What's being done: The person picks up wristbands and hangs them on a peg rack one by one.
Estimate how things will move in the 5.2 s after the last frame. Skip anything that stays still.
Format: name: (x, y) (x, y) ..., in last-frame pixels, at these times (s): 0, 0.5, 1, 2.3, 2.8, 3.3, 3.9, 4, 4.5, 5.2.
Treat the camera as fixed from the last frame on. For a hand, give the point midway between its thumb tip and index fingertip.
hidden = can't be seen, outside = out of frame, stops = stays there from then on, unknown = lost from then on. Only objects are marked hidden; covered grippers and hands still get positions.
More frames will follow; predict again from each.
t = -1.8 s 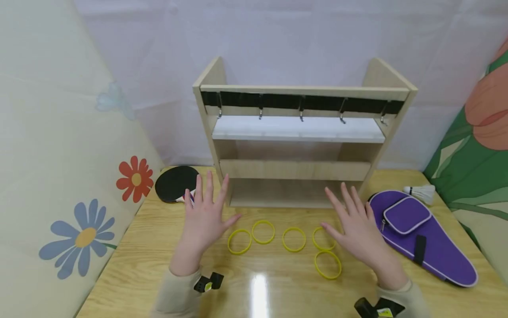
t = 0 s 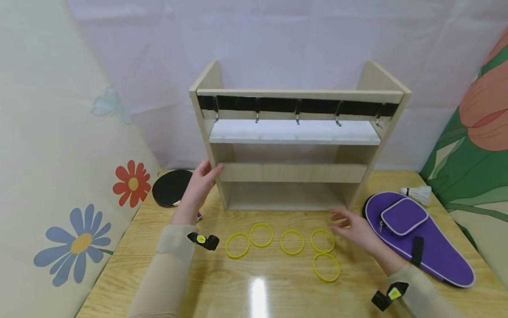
yellow wristband: (322, 240) (322, 240) (322, 241) (319, 221) (304, 209) (279, 191) (251, 170) (247, 167) (231, 146) (226, 129)
right hand: (312, 219) (309, 225) (308, 231) (308, 209) (296, 198) (275, 184) (250, 167) (246, 163) (233, 147) (226, 137)

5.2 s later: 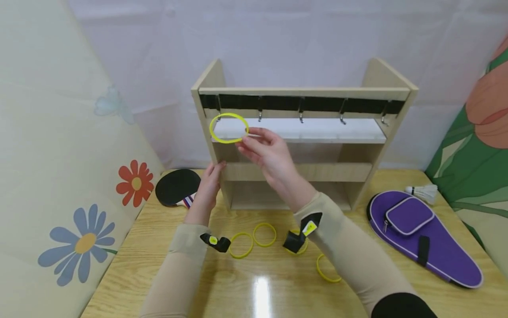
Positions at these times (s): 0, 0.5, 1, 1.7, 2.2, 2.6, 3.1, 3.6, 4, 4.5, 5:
right hand: (229, 136) (224, 138) (222, 141) (231, 156) (242, 175) (255, 193) (273, 207) (293, 216) (302, 226) (309, 236) (312, 244)

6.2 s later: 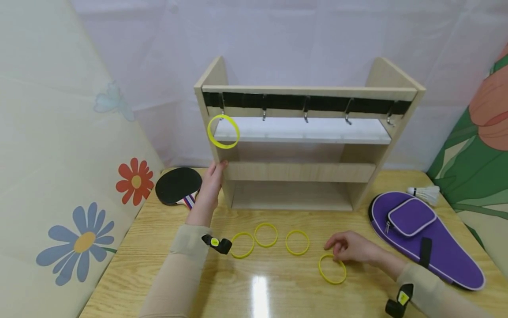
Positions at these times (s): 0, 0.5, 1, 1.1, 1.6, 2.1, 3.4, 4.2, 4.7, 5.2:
yellow wristband: (333, 269) (331, 265) (328, 253) (328, 251) (322, 237) (317, 224) (287, 170) (271, 136) (270, 128) (268, 130)
right hand: (312, 252) (313, 250) (315, 241) (314, 238) (311, 225) (310, 217) (284, 170) (267, 141) (266, 136) (263, 141)

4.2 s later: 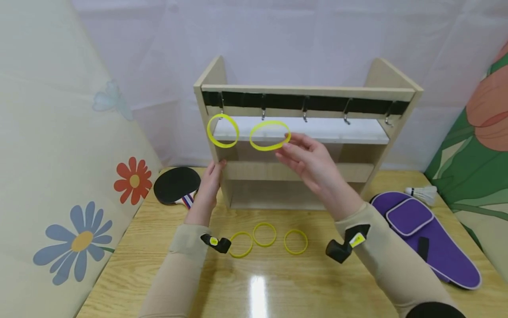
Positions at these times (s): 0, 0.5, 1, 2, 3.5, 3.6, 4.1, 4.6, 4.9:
right hand: (267, 141) (265, 136) (262, 140) (265, 151) (281, 211) (282, 212) (286, 220) (288, 227) (287, 230)

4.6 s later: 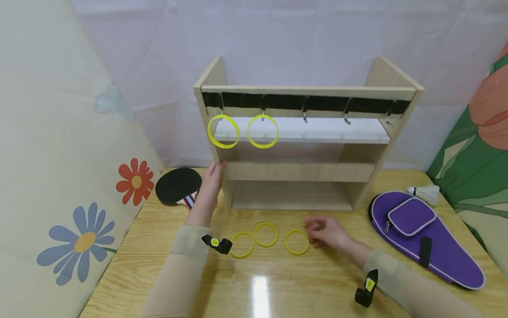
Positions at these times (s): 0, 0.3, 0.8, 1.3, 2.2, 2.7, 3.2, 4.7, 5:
yellow wristband: (297, 242) (297, 242) (297, 242) (299, 244) (306, 223) (310, 206) (314, 186) (309, 128) (308, 130)
right hand: (289, 228) (289, 230) (287, 233) (289, 234) (298, 215) (304, 202) (311, 184) (302, 137) (302, 139)

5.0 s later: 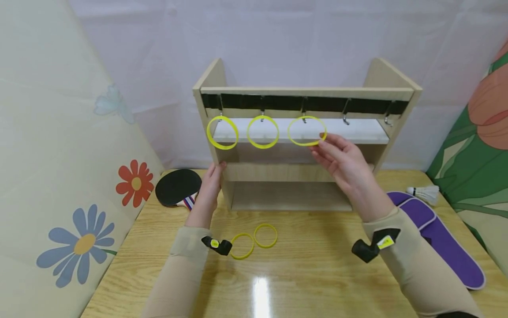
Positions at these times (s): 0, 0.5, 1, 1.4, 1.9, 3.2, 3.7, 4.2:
right hand: (301, 139) (299, 142) (298, 145) (293, 159) (279, 186) (263, 226) (261, 230) (258, 230)

